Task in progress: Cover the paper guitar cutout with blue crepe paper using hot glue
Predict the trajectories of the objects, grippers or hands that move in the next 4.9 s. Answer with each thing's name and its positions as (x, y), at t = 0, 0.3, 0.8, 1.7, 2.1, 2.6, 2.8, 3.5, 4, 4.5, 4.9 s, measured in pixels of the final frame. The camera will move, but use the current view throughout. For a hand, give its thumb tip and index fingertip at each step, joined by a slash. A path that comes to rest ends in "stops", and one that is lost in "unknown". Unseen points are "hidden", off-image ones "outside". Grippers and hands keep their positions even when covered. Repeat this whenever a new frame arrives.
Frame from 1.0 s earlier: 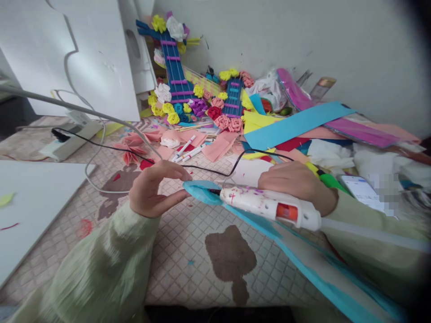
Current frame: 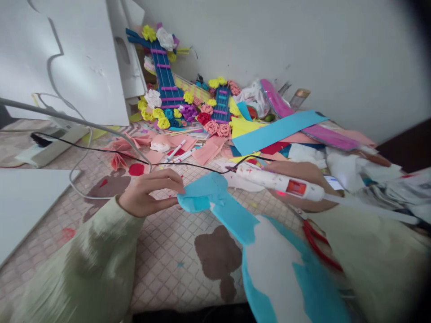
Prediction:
blue and white paper guitar cutout: (264, 244) (261, 243) (250, 242) (244, 247) (242, 248) (239, 244) stops
white hot glue gun: (277, 183) (258, 169) (239, 171) stops
thin wooden stick: hidden hidden hidden (300, 186) (207, 195) (208, 200) (208, 201) (212, 198) (208, 199) stops
left hand: (181, 200)/(188, 193) (182, 200)/(190, 197) (167, 204)/(175, 203) (182, 199)/(183, 196) (180, 204)/(184, 198) (179, 206)/(185, 198) stops
right hand: (269, 191)/(262, 177) (257, 170)/(250, 162) (250, 167)/(238, 160) (308, 193)/(300, 189) (226, 194)/(218, 195) (226, 197)/(220, 198) (226, 197)/(221, 199) (231, 195)/(225, 197) (228, 196)/(220, 198) stops

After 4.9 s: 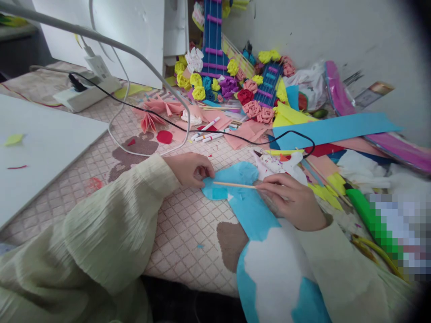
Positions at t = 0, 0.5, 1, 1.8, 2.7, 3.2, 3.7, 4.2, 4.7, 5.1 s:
thin wooden stick: (239, 186) (242, 189) (248, 188) (248, 191) (237, 190) (303, 169) outside (359, 210) hidden hidden
left hand: (203, 185)/(212, 179) (202, 186)/(212, 179) (202, 186)/(212, 179) (203, 185)/(212, 179) (203, 185)/(212, 179) (210, 186)/(211, 179) (215, 183)/(210, 178) (217, 184)/(210, 177) (216, 186)/(211, 178) (216, 181)/(210, 177)
right hand: (266, 190)/(252, 191) (267, 192)/(256, 192) (271, 191)/(261, 189) (271, 193)/(262, 192) (263, 193)/(251, 194) (309, 174)/(305, 169) outside/(419, 214) (361, 214)/(349, 203) (331, 205)/(320, 193) (290, 165)/(276, 159)

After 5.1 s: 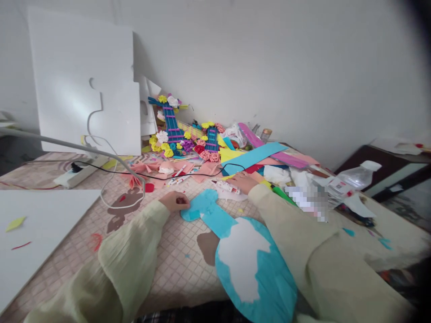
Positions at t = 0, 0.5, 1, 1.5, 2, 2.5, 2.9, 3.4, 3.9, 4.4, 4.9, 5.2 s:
white hot glue gun: (229, 187) (242, 168) (236, 167) (248, 170) (249, 171) (249, 172) (249, 171) (248, 171) (243, 194) (231, 217) (231, 218) (225, 219)
left hand: (191, 207)/(188, 207) (191, 207)/(188, 207) (194, 210)/(189, 206) (192, 211)/(190, 206) (192, 208)/(190, 207) (198, 208)/(194, 208) (201, 213)/(200, 214) (201, 210)/(200, 212) (197, 214)/(198, 215) stops
right hand: (236, 183)/(228, 182) (242, 173)/(236, 167) (227, 175)/(229, 173) (240, 179)/(241, 177) (243, 178)/(242, 176) (242, 178)/(242, 177) (242, 178)/(242, 177) (242, 178)/(241, 177) (238, 199)/(235, 194) (230, 211)/(231, 215) (230, 213)/(231, 215) (224, 214)/(227, 215)

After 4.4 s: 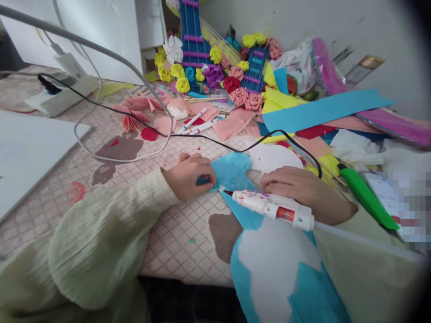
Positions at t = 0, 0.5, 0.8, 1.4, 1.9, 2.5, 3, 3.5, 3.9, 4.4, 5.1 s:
white hot glue gun: (271, 208) (271, 212) (258, 209) (254, 206) (249, 205) (244, 203) (243, 204) (241, 203) (243, 202) (245, 202) (241, 201)
right hand: (272, 199)/(268, 201) (273, 204)/(269, 203) (260, 202)/(261, 201) (257, 199)/(259, 199) unknown

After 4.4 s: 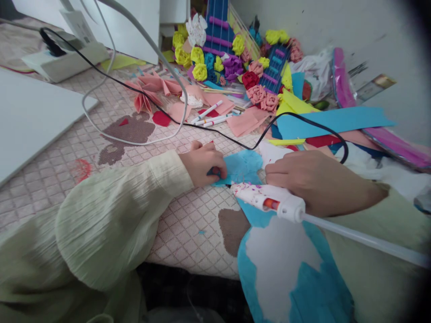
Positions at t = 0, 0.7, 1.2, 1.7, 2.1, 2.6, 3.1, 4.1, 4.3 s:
white hot glue gun: (266, 199) (262, 198) (262, 197) (267, 197) (269, 198) (270, 197) (274, 177) (277, 153) (277, 153)

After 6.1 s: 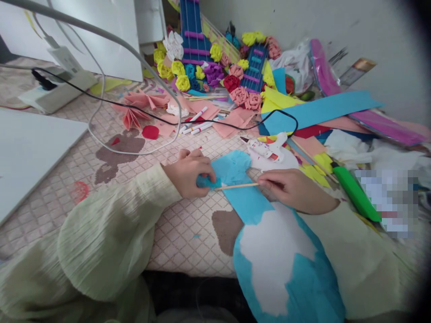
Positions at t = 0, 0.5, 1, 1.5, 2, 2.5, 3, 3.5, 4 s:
thin wooden stick: (240, 186) (249, 186) (237, 187) (249, 188) (238, 184) (238, 189) (237, 186) (244, 190) (245, 187)
right hand: (262, 183)/(260, 189) (268, 182)/(270, 190) (259, 183)/(261, 191) (268, 185)/(278, 196) (258, 185)/(256, 187) (259, 190)/(258, 191) (257, 188)/(257, 190) (266, 192)/(262, 193) (266, 189)/(264, 191)

